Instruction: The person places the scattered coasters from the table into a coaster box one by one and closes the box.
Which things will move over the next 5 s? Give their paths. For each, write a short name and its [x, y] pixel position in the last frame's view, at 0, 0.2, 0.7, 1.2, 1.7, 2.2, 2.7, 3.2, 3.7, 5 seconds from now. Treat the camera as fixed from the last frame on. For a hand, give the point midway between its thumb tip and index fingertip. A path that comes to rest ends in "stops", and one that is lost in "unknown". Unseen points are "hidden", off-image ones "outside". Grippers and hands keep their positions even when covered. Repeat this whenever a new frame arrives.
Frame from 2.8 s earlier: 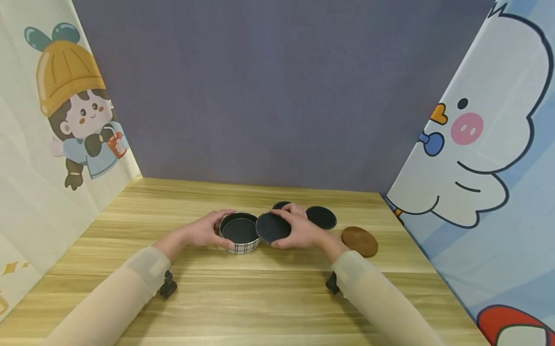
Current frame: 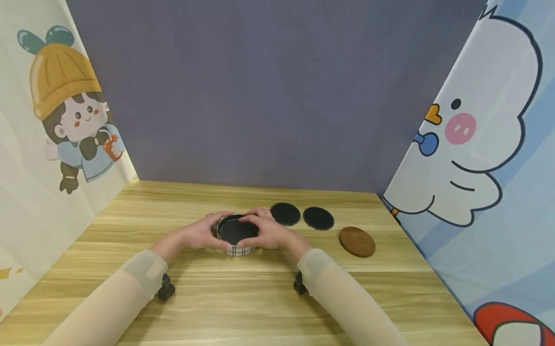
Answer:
black round coaster: [318, 218] [318, 218] [318, 218] [318, 218] [317, 218] [317, 219] [316, 230] [314, 233] [314, 234] [292, 258]
right hand: [239, 233] [245, 230] [282, 220] [310, 217] [315, 218] [316, 223] [313, 234] [311, 238] [310, 238] [292, 259]

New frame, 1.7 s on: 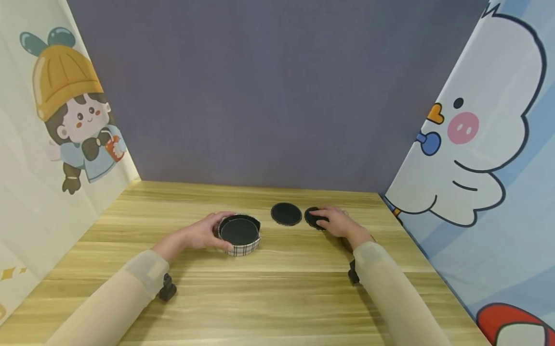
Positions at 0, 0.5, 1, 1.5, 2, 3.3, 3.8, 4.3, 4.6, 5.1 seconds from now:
black round coaster: [318, 218] [318, 219] [317, 230] [315, 234] [315, 234] [293, 259] [290, 261] [289, 262] [289, 253] [275, 236]
right hand: [316, 218] [317, 223] [314, 235] [312, 239] [311, 238] [293, 259] [290, 263] [289, 265] [288, 255] [274, 237]

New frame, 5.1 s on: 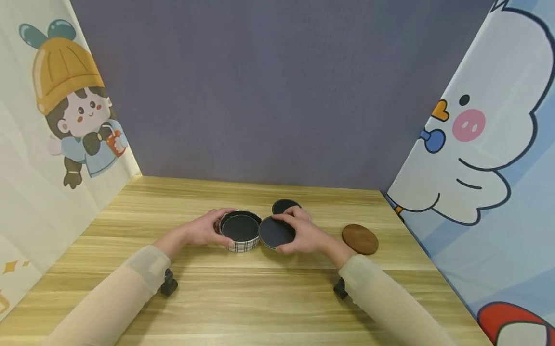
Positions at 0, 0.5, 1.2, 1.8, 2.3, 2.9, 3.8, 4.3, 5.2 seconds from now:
black round coaster: [277, 233] [254, 227] [241, 225] stops
black round coaster: [287, 209] [287, 209] [287, 209] [287, 209] [287, 209] [287, 211] [289, 223] [292, 237] [295, 248]
right hand: [276, 234] [254, 228] [240, 227] [241, 229] [253, 224] [284, 212] [289, 227] [293, 243] [297, 251]

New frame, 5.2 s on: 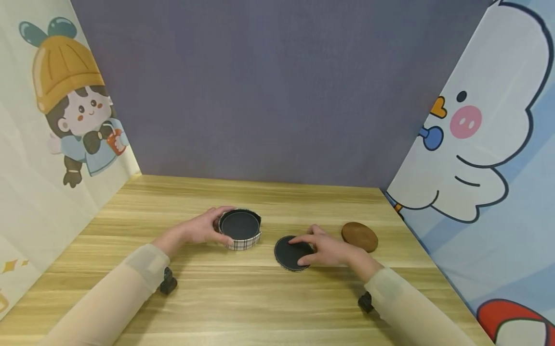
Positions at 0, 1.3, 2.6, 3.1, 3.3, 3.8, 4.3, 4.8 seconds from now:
black round coaster: [294, 253] [292, 260] [285, 231] [267, 226] [258, 226] [245, 227] [241, 228] [239, 228]
right hand: [296, 255] [291, 264] [284, 233] [265, 228] [257, 228] [243, 229] stops

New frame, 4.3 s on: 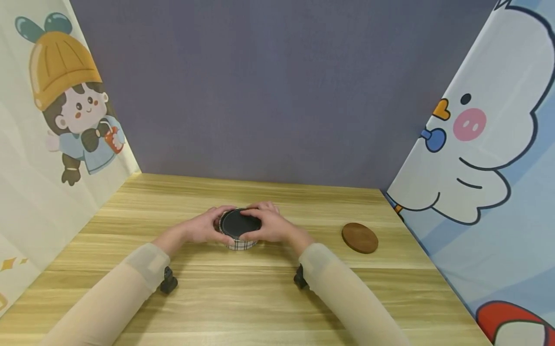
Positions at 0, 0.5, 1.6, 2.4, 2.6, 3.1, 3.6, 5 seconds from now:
right hand: [241, 226] [241, 226] [248, 225] [305, 227] [321, 225] [351, 226] [358, 236] [355, 234]

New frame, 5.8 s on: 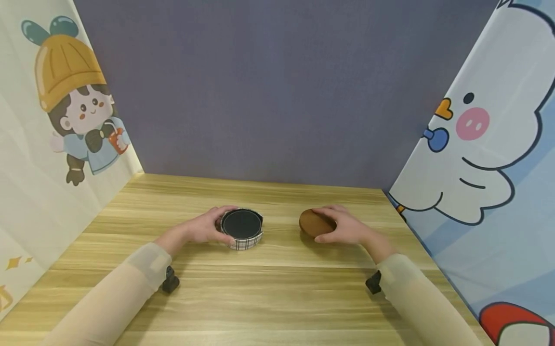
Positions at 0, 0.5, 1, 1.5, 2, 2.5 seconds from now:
brown round coaster: [317, 224] [286, 222] [263, 220] [247, 223] [241, 223] [241, 223]
right hand: [317, 224] [286, 222] [262, 221] [246, 223] [240, 224] [241, 224]

